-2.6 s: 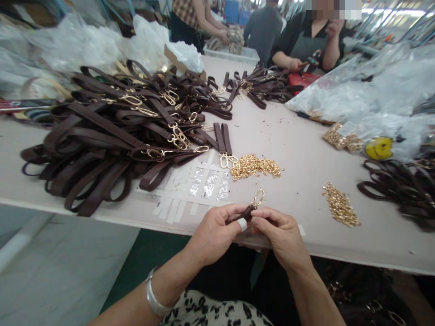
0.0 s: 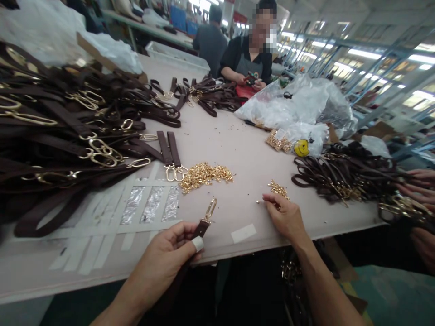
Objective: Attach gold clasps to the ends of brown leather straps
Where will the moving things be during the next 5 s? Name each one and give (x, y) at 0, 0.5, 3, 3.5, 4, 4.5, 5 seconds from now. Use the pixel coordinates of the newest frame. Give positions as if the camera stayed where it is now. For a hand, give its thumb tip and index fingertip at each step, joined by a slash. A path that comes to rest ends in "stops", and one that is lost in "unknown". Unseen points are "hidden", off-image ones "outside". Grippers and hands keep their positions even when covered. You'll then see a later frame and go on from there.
brown leather strap with gold clasp: (200, 230) (199, 233) hidden (305, 185) hidden hidden hidden
left hand: (208, 240)/(206, 235) (206, 242)/(209, 234) (141, 204)/(150, 193) (112, 174)/(120, 174) (113, 186)/(118, 188) (86, 203)/(103, 196) (88, 192)/(112, 183)
right hand: (267, 202)/(262, 197) (257, 204)/(254, 201) unknown

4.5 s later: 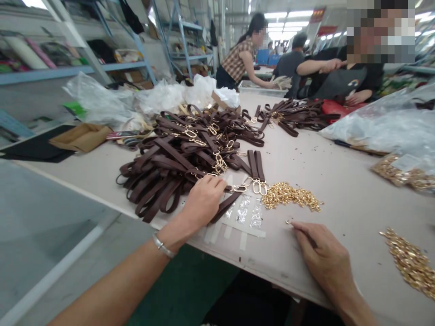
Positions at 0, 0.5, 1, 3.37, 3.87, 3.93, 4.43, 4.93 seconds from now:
brown leather strap with gold clasp: hidden (238, 179) (289, 249) (344, 260) (338, 256) (337, 256) (331, 253) (299, 248)
left hand: (220, 193)/(226, 191) (232, 188)/(240, 185) (290, 258)/(304, 254) (299, 263)/(294, 245) unknown
right hand: (298, 233)/(293, 227) (304, 234)/(303, 229) (298, 256)/(295, 253) (316, 259)/(316, 256) (406, 235)/(390, 226) (405, 234)/(388, 227) (400, 234)/(388, 227) (311, 256)/(314, 256)

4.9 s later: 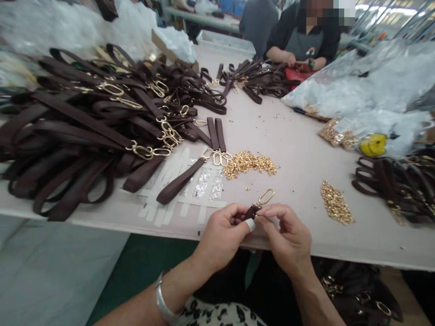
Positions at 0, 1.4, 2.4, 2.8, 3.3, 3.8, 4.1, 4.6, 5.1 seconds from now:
brown leather strap with gold clasp: (249, 215) (234, 221) hidden hidden (370, 197) stops
brown leather strap with gold clasp: (181, 180) (181, 180) (192, 160) (191, 215) (229, 239) (241, 224) (247, 225) (240, 218) (244, 214)
left hand: (255, 224)/(257, 216) (262, 233)/(256, 224) (190, 162)/(193, 161) (200, 179)/(208, 179) (243, 228)/(258, 218) (244, 228)/(261, 221) (251, 232)/(260, 222) (258, 222)/(252, 208) (257, 220)/(256, 209)
right hand: (262, 219)/(265, 218) (274, 227)/(266, 225) (247, 211)/(245, 194) (251, 201)/(246, 196) (249, 228)/(248, 223) (250, 230)/(253, 229) (255, 228)/(265, 227) (344, 187)/(336, 179) (320, 200)/(305, 188)

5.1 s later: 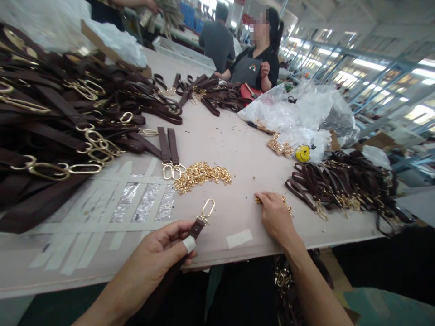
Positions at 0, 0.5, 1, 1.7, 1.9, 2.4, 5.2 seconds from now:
brown leather strap with gold clasp: (193, 234) (187, 235) (185, 223) (181, 246) (179, 246) (178, 245) (263, 225)
left hand: (200, 241)/(202, 227) (197, 240)/(199, 232) (193, 232)/(197, 226) (192, 249)/(196, 241) (193, 249)/(196, 241) (191, 249)/(195, 242) (153, 229)/(161, 220)
right hand: (266, 205)/(255, 196) (260, 172)/(255, 165) (253, 170)/(247, 168) (252, 184)/(248, 182) (251, 186)/(249, 183) (235, 213)/(240, 206) (294, 221)/(286, 222)

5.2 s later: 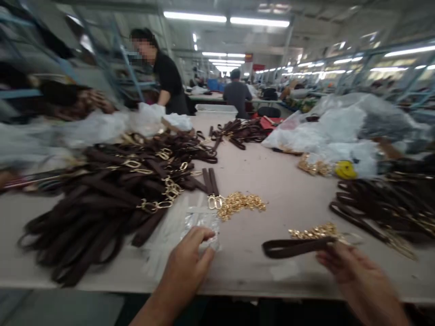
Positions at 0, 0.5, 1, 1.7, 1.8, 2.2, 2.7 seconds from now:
brown leather strap with gold clasp: (207, 182) (207, 182) (199, 198) (198, 223) (203, 233) (219, 241) (233, 253)
left hand: (208, 246)/(213, 240) (202, 195)/(211, 190) (198, 195)/(198, 194) (195, 222)/(208, 219) (198, 232)/(211, 227) (214, 253)/(218, 239) (227, 261)/(235, 250)

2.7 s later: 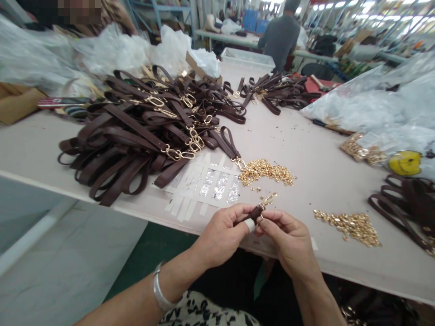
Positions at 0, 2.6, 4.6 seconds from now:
brown leather strap with gold clasp: (254, 216) (254, 217) (282, 247)
left hand: (257, 223)/(268, 215) (265, 229)/(262, 224) (270, 234)/(278, 231)

